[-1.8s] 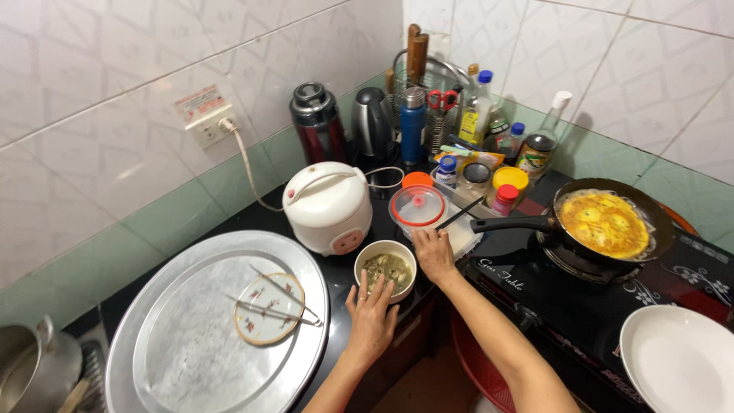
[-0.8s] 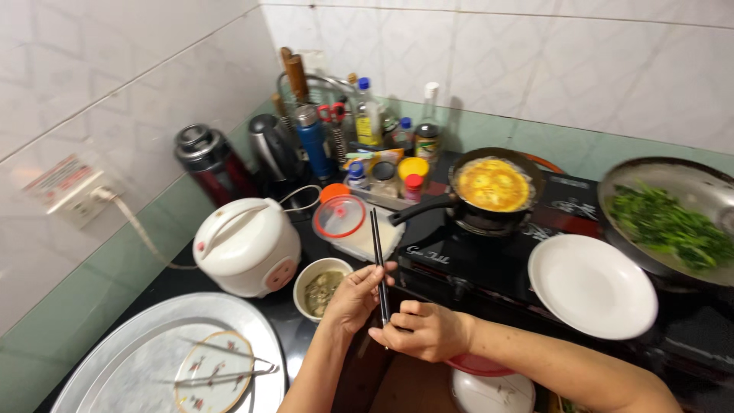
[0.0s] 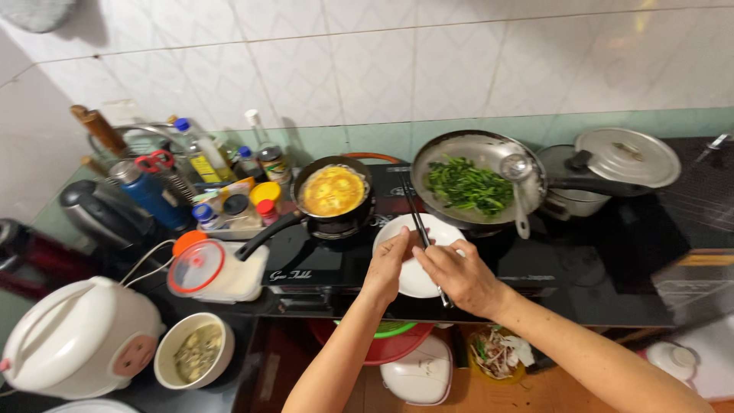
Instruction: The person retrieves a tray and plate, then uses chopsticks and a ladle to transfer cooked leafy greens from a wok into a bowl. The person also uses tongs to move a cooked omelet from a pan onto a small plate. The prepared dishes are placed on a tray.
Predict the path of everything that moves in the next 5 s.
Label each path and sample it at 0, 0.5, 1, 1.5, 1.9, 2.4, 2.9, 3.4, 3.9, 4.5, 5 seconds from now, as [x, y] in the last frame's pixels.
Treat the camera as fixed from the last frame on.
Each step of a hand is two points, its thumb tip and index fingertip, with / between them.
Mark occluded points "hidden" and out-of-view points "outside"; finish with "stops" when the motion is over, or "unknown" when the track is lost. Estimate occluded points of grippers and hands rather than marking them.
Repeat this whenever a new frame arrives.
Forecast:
black chopsticks: [424, 241] [582, 176] [619, 198] [599, 173] [595, 165] [551, 179] [541, 156] [548, 159] [526, 169] [551, 149] [583, 126]
slotted metal ladle: [518, 189] [518, 189] [520, 178] [511, 179] [481, 159] [471, 171] [484, 165] [474, 172] [466, 189] [462, 181] [473, 163]
cooked leafy greens: [469, 186] [469, 186] [469, 186] [469, 186] [469, 186] [469, 188] [470, 182] [465, 188] [460, 197] [471, 183] [476, 165]
left hand: [407, 229]/[426, 234] [518, 237]/[521, 209] [508, 197]/[504, 188] [487, 169]/[482, 180] [481, 174]/[478, 162] [471, 192]/[468, 184] [480, 183]/[481, 175] [478, 177]/[475, 180] [454, 175]/[451, 183] [443, 172]/[444, 177] [454, 154]/[454, 158]
right hand: [432, 270]/[417, 248] [598, 181]/[588, 167] [653, 198]/[631, 191] [633, 156]/[623, 155] [611, 149]/[600, 148] [566, 166]/[556, 173] [549, 144]/[536, 150] [564, 136]/[551, 141] [535, 154]/[528, 161] [565, 133]/[555, 141] [592, 110]/[581, 120]

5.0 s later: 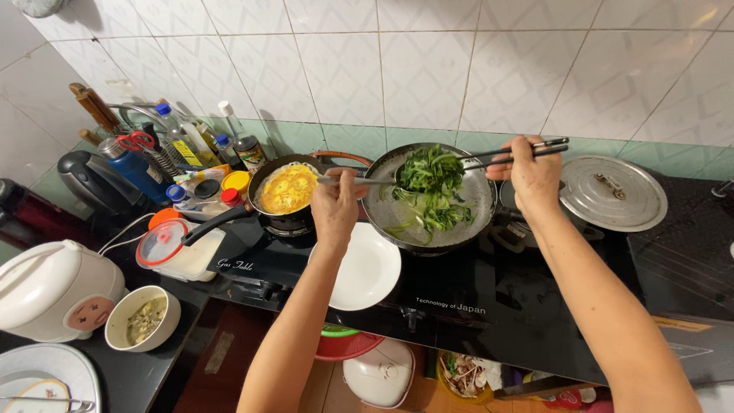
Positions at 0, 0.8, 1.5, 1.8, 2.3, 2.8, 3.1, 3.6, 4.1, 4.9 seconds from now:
black chopsticks: [507, 155] [405, 194] [409, 252] [392, 278] [391, 287] [382, 295] [391, 276] [391, 266] [478, 265] [482, 200]
slotted metal ladle: [374, 181] [267, 243] [304, 254] [304, 246] [299, 259] [301, 256] [316, 249] [310, 244] [312, 226] [379, 176]
cooked leafy greens: [430, 178] [336, 218] [346, 262] [346, 262] [349, 264] [353, 265] [352, 266] [350, 263] [360, 266] [360, 266]
left hand: [348, 170]/[356, 173] [233, 241]/[246, 242] [301, 272]/[300, 262] [298, 280]/[295, 268] [293, 287]/[291, 275] [292, 289]/[290, 276] [308, 296]/[310, 281] [300, 290]/[300, 277] [292, 263]/[293, 250] [379, 191]/[381, 184]
right hand: [516, 138]/[506, 147] [409, 178]/[401, 188] [413, 244]/[408, 243] [380, 274]/[378, 266] [399, 289]/[393, 284] [387, 291]/[380, 290] [398, 275]/[394, 271] [381, 264]/[379, 258] [458, 248]/[452, 246] [474, 205]/[474, 196]

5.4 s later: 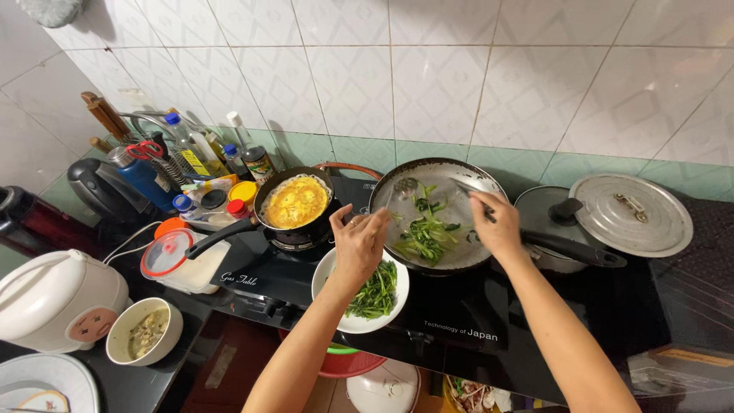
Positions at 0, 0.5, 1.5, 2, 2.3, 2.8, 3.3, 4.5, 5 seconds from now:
black chopsticks: [476, 197] [477, 194] [464, 197] [501, 233] [457, 257] [468, 236] [472, 250] [490, 244] [488, 231]
slotted metal ladle: [395, 195] [394, 186] [386, 216] [400, 231] [404, 232] [394, 230] [403, 236] [396, 239] [384, 234]
left hand: [383, 222]/[387, 211] [383, 215]/[392, 204] [388, 222]/[388, 218] [404, 220]/[403, 214] [401, 208]/[396, 207] [387, 211]/[382, 210] [390, 216]/[388, 217] [385, 217]/[380, 219] [361, 215]/[367, 221]
right hand: [469, 199]/[467, 194] [478, 193]/[473, 190] [463, 196]/[461, 189] [499, 236]/[496, 233] [446, 256]/[451, 262] [475, 232]/[471, 228] [474, 239]/[469, 242] [496, 227]/[491, 234] [500, 207]/[490, 223]

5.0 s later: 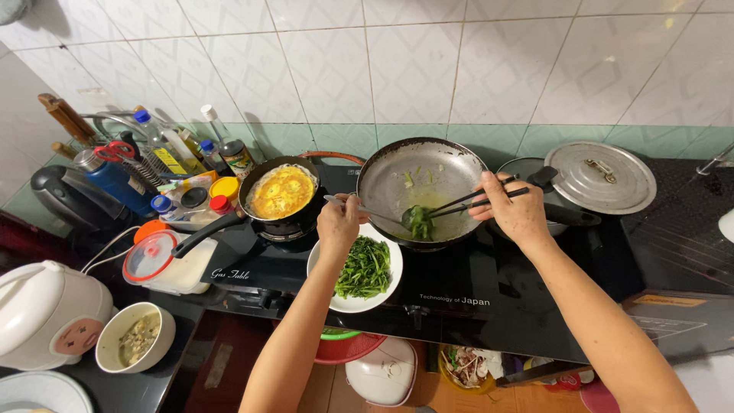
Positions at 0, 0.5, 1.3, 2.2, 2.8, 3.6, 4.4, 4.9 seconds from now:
black chopsticks: [476, 200] [435, 201] [388, 255] [399, 294] [437, 282] [442, 266] [513, 201] [458, 227]
slotted metal ladle: [376, 215] [332, 211] [324, 256] [313, 259] [303, 250] [369, 221] [398, 192] [442, 189]
left hand: [352, 197]/[358, 204] [302, 204]/[313, 205] [322, 299]/[323, 285] [302, 299]/[301, 286] [271, 295]/[271, 279] [358, 272]/[362, 263] [380, 232]/[381, 219] [454, 238]/[448, 220]
right hand: [485, 175]/[476, 193] [443, 188]/[436, 191] [389, 261]/[388, 253] [401, 297]/[395, 290] [445, 237]/[427, 257] [468, 226]/[453, 230] [553, 176]/[527, 192] [445, 225]/[438, 240]

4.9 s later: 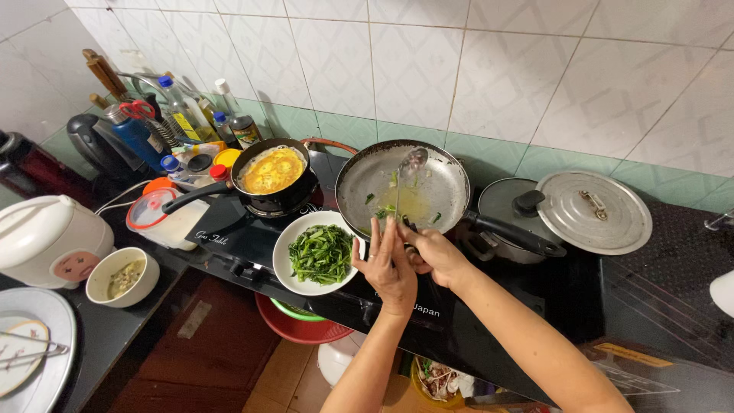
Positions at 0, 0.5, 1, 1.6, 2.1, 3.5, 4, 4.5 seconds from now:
black chopsticks: [413, 229] [460, 196] [573, 187] [568, 216] [518, 209] [475, 200] [373, 165] [393, 211]
slotted metal ladle: [399, 189] [432, 172] [488, 166] [468, 172] [447, 165] [399, 165] [340, 129] [303, 201]
large gray wok with black handle: [403, 192] [403, 192] [403, 192] [398, 194] [399, 189] [370, 162] [350, 161] [317, 163]
left hand: [397, 238]/[392, 219] [453, 268]/[423, 241] [514, 230]/[494, 232] [490, 263]/[478, 256] [443, 274]/[435, 278] [295, 252]/[300, 246] [270, 255]/[277, 247] [240, 258]/[249, 250]
right hand: [399, 226]/[392, 239] [436, 202]/[443, 209] [535, 191]/[548, 193] [507, 202]/[506, 192] [466, 190]/[467, 187] [429, 195]/[420, 180] [358, 162]/[362, 154] [345, 227]/[328, 209]

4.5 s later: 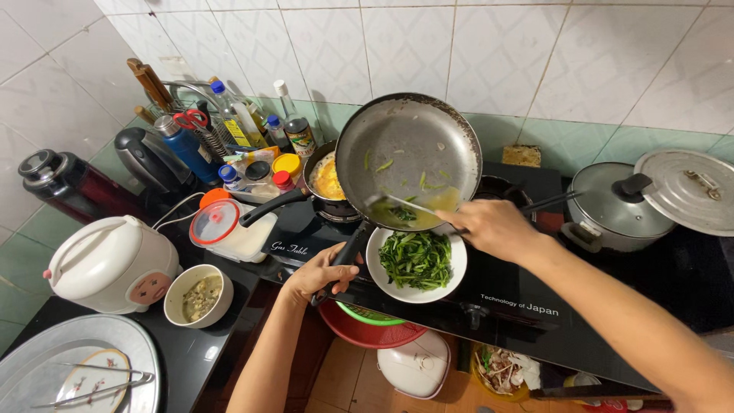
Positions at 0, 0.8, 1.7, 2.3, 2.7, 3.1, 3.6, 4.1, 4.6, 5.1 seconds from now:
black chopsticks: [522, 211] [507, 165] [518, 234] [514, 239] [545, 251] [560, 224] [524, 275] [520, 294] [537, 259] [541, 280]
slotted metal ladle: [411, 205] [398, 142] [412, 210] [413, 223] [443, 205] [462, 152] [456, 216] [440, 241] [423, 243] [444, 214]
large gray wok with black handle: [408, 162] [405, 156] [396, 159] [394, 163] [394, 165] [389, 163] [389, 165] [393, 163] stops
left hand: [357, 272]/[360, 261] [336, 274]/[341, 260] [326, 279]/[332, 264] [324, 283]/[329, 268] [322, 288]/[328, 270] [321, 291]/[327, 271] [324, 292]/[329, 272] [324, 296]/[327, 273] [322, 299]/[320, 281] [323, 298]/[320, 283]
right hand: [460, 231]/[441, 212] [455, 167]/[429, 156] [464, 241]/[445, 217] [474, 242]/[447, 227] [493, 246]/[475, 223] [503, 205]/[492, 182] [493, 264]/[487, 243] [486, 284]/[470, 260] [482, 270]/[453, 254] [489, 265]/[479, 243]

